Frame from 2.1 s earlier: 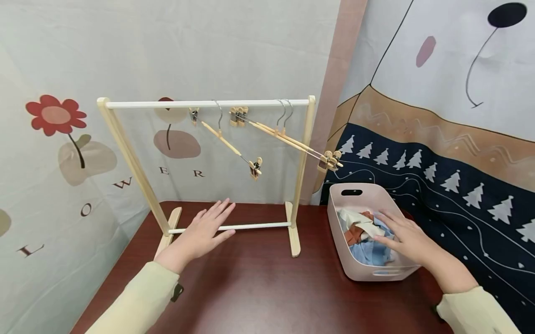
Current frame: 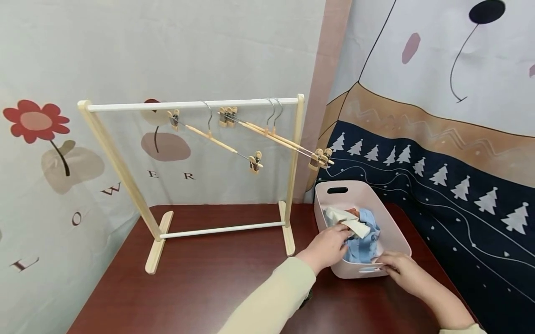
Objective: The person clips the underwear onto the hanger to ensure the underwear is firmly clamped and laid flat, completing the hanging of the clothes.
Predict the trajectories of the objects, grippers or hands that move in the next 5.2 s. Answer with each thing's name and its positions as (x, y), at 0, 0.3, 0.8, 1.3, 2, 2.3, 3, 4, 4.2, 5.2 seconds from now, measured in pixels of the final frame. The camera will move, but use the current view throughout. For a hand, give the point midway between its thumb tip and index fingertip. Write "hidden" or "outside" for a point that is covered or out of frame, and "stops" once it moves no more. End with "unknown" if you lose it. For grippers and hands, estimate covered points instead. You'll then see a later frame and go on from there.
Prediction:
orange underwear with white waistband: (349, 222) (350, 222) (350, 225) (349, 227) (350, 223) (346, 226) (319, 223) (281, 236) (267, 247) (266, 262)
left hand: (345, 238) (349, 238) (345, 242) (344, 231) (341, 222) (340, 211) (299, 189) (227, 223) (221, 225) (231, 248)
right hand: (371, 268) (371, 268) (370, 270) (370, 270) (369, 270) (369, 270) (369, 272) (372, 272) (374, 271) (299, 268)

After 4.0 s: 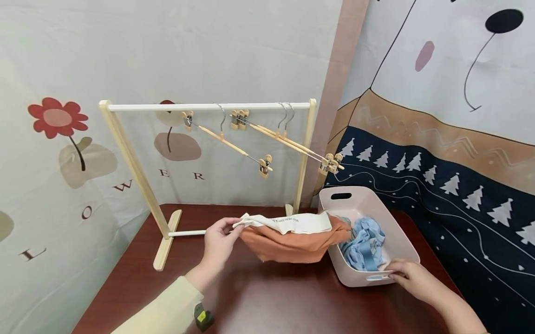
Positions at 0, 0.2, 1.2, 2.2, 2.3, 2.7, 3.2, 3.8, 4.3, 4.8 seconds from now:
orange underwear with white waistband: (288, 238) (275, 248) (272, 263) (263, 268) (263, 269) (269, 279) (275, 280) (275, 280) (275, 255) (271, 243)
left hand: (236, 223) (230, 225) (239, 248) (241, 256) (245, 259) (246, 279) (260, 255) (252, 254) (222, 236) (219, 220)
right hand: (380, 278) (382, 277) (305, 271) (270, 267) (265, 265) (271, 269) (274, 265) (275, 269) (300, 246) (302, 224)

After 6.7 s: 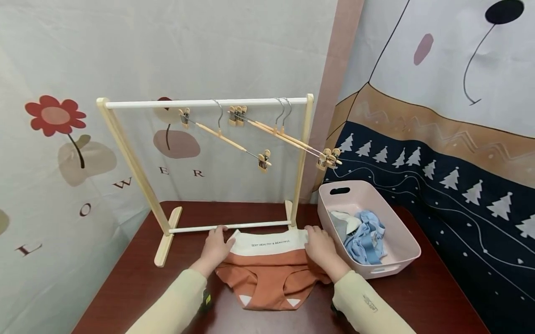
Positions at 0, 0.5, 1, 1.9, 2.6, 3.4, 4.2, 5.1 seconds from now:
orange underwear with white waistband: (270, 267) (271, 268) (272, 267) (272, 278) stops
left hand: (223, 235) (240, 276) (247, 310) (251, 323) (239, 264) (241, 266) (226, 246) (138, 182)
right hand: (299, 237) (286, 283) (279, 309) (287, 322) (294, 267) unknown

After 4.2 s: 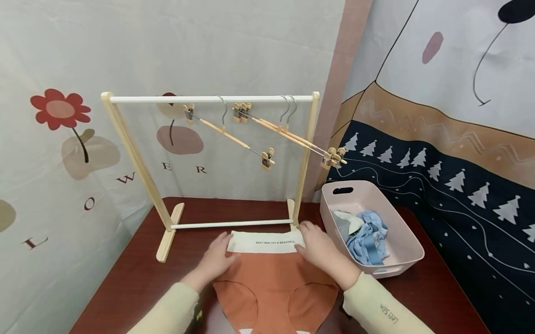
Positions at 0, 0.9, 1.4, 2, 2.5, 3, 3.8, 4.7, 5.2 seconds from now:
wooden clip hanger: (225, 133) (225, 133) (224, 132) (217, 127) (221, 157) (245, 190) (265, 221) (272, 232) (276, 230)
left hand: (227, 243) (141, 178) (143, 184) (143, 185) (143, 185) (143, 185) (143, 185) (143, 183) (190, 212)
right hand: (290, 237) (230, 146) (233, 148) (237, 142) (242, 168) (259, 198) (276, 226) (282, 234) (284, 234)

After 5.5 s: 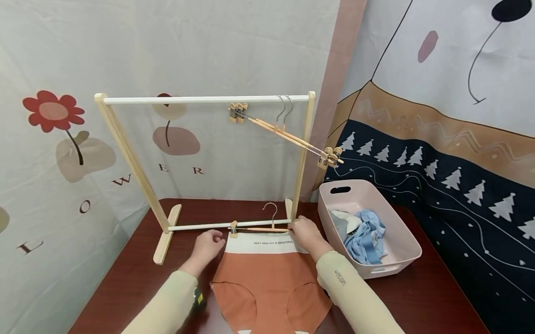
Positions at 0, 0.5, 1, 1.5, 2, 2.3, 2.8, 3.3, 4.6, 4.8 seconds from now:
left hand: (213, 238) (219, 242) (219, 245) (221, 239) (222, 236) (223, 232) (228, 233) (225, 234) (223, 229) (224, 228)
right hand: (282, 233) (285, 230) (283, 229) (266, 226) (234, 221) stops

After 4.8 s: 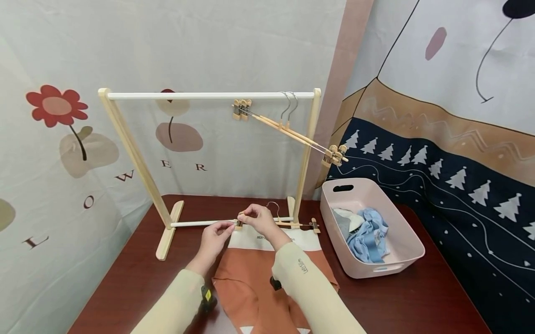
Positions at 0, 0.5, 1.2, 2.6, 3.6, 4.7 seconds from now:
orange underwear with white waistband: (267, 277) (267, 278) (266, 278) (278, 278) (291, 279) (291, 286)
wooden clip hanger: (278, 224) (277, 224) (277, 225) (273, 227) (272, 227) (265, 234)
left hand: (227, 225) (226, 224) (225, 227) (243, 222) (297, 230) (289, 225)
right hand: (234, 218) (232, 218) (228, 219) (309, 241) (306, 246) (306, 246)

